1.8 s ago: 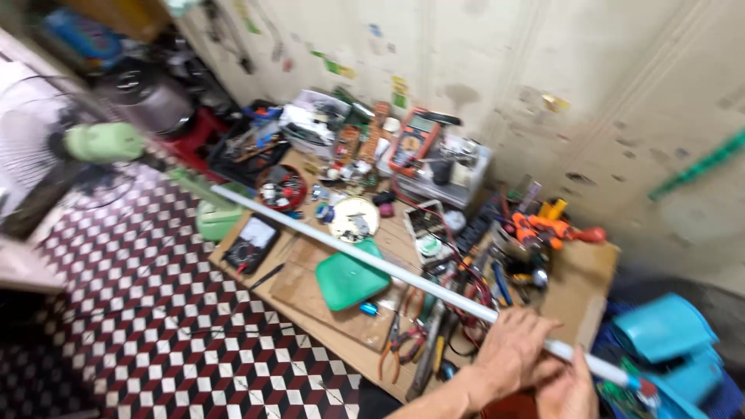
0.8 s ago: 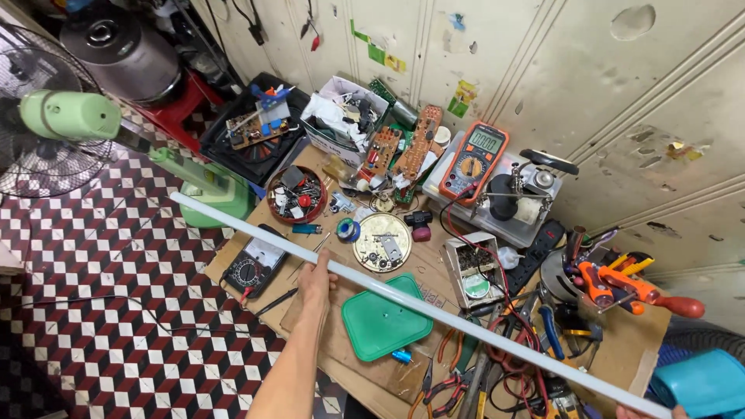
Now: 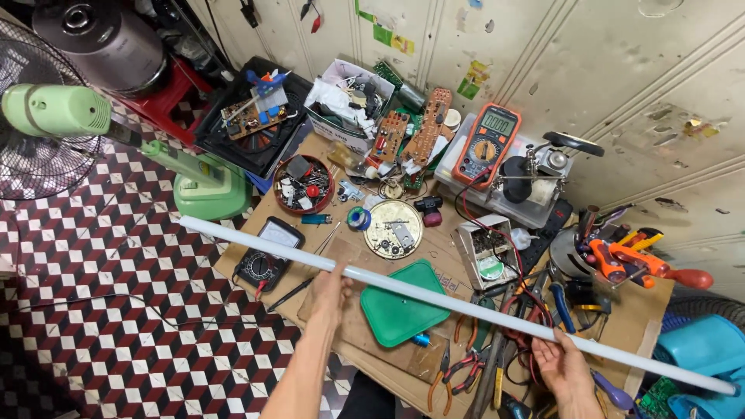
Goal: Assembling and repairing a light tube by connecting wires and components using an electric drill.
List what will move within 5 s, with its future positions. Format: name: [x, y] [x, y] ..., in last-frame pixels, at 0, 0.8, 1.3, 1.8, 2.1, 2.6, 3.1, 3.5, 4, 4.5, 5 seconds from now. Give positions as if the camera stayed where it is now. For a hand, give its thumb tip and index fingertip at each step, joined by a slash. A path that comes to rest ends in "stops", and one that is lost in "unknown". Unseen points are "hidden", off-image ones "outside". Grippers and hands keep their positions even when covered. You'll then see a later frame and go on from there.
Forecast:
long white light tube: [448, 303] [543, 353] [580, 348] [547, 335] [581, 347] [590, 355] [567, 351] stops
small blue capacitor: [420, 340] [420, 340] [420, 340] [420, 340] [420, 340] [420, 340] [420, 340] [420, 340] [420, 340] [424, 358] [319, 329]
right hand: [558, 329]/[553, 329] [655, 402]/[648, 397] [647, 380]/[641, 372] [586, 381]/[584, 375] [559, 382]/[556, 370] [488, 346]/[486, 332] [401, 387]/[419, 354] outside/[423, 414] [425, 366]/[436, 342] [416, 372]/[424, 356] [301, 341]/[328, 321]

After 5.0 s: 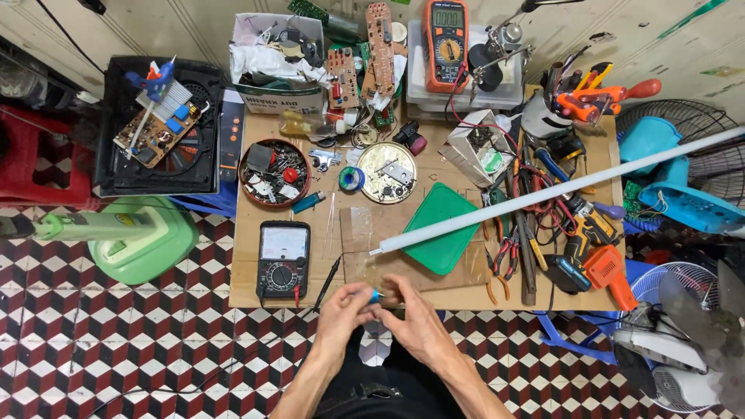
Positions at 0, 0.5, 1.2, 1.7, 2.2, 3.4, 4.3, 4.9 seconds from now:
long white light tube: [576, 184] [535, 197] [535, 200] [549, 190] [561, 180] stops
small blue capacitor: [375, 297] [344, 284] [324, 301] [346, 291] [343, 270] [329, 254] [320, 268] [317, 268]
orange soldering gun: [607, 268] [607, 268] [587, 273] [597, 280] [669, 369] [515, 153] [519, 160] [521, 159]
left hand: [367, 293]/[370, 286] [350, 256]/[356, 266] [333, 268]/[339, 273] [351, 263]/[355, 269] [343, 258]/[351, 257] [331, 237]/[336, 238] [324, 250]/[330, 248] [319, 251]/[326, 248]
right hand: [381, 311]/[390, 281] [486, 293]/[486, 287] [600, 294]/[617, 282] [599, 300]/[624, 289] [614, 353]/[624, 335] [484, 161]/[483, 178] [487, 166]/[483, 189] [488, 165]/[484, 188]

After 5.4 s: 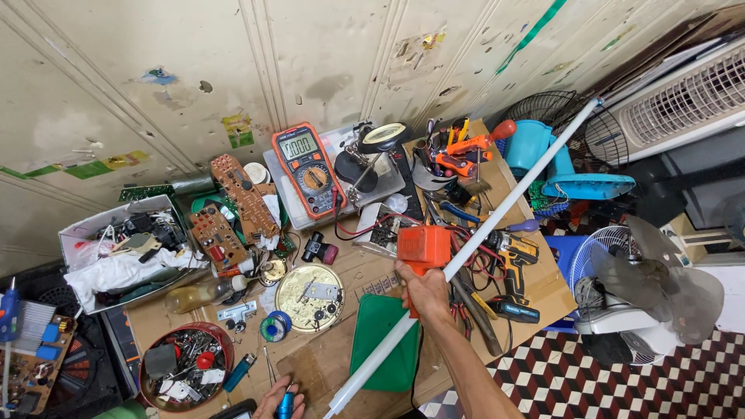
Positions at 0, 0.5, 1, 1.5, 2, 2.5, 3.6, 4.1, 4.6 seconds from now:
small blue capacitor: [285, 405] [285, 408] outside outside outside outside outside stops
orange soldering gun: [424, 247] [424, 248] [445, 342] outside outside outside outside stops
left hand: [278, 391]/[286, 379] [278, 391]/[286, 379] outside/[295, 412] outside outside outside outside/[314, 418] outside/[310, 418] outside/[308, 418]
right hand: [396, 264]/[403, 285] [399, 265]/[405, 287] [405, 356]/[406, 350] outside outside outside outside stops

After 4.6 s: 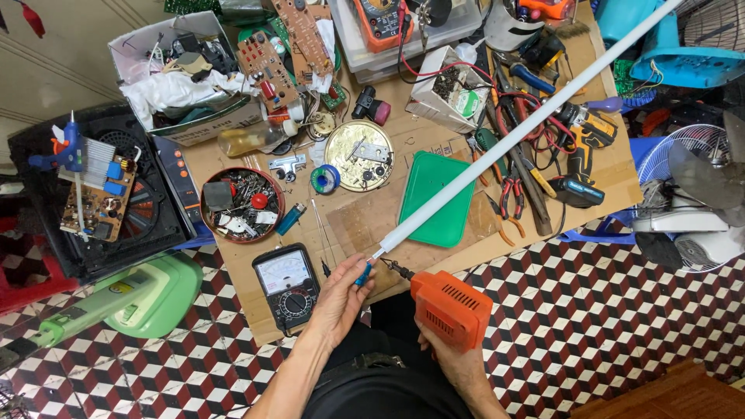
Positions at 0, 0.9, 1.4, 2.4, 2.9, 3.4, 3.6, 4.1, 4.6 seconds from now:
orange soldering gun: [449, 308] [445, 305] stops

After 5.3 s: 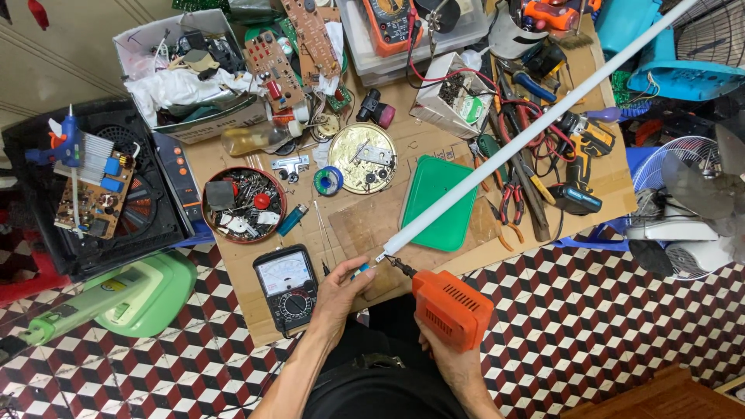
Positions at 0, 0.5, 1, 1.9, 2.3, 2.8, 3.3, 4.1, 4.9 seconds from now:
small blue capacitor: [362, 269] [338, 277] [334, 261] [338, 215] [348, 214] [349, 254] [363, 267] stops
orange soldering gun: [452, 308] [464, 314] [517, 225] [500, 108] [516, 119] [517, 256] [480, 302] [457, 300] [450, 296]
left hand: [371, 274]/[369, 261] [330, 265]/[345, 269] [331, 252]/[338, 239] [327, 212]/[331, 208] [334, 223]/[343, 218] [345, 266]/[344, 245] [366, 280]/[354, 256] [372, 280]/[362, 261] [371, 278]/[362, 262]
right hand: [419, 319]/[422, 320] [429, 322]/[431, 327] [477, 234]/[477, 234] [475, 128]/[477, 149] [479, 139]/[481, 146] [474, 266]/[472, 264] [446, 314]/[440, 313] [428, 314]/[427, 312] [420, 310]/[421, 314]

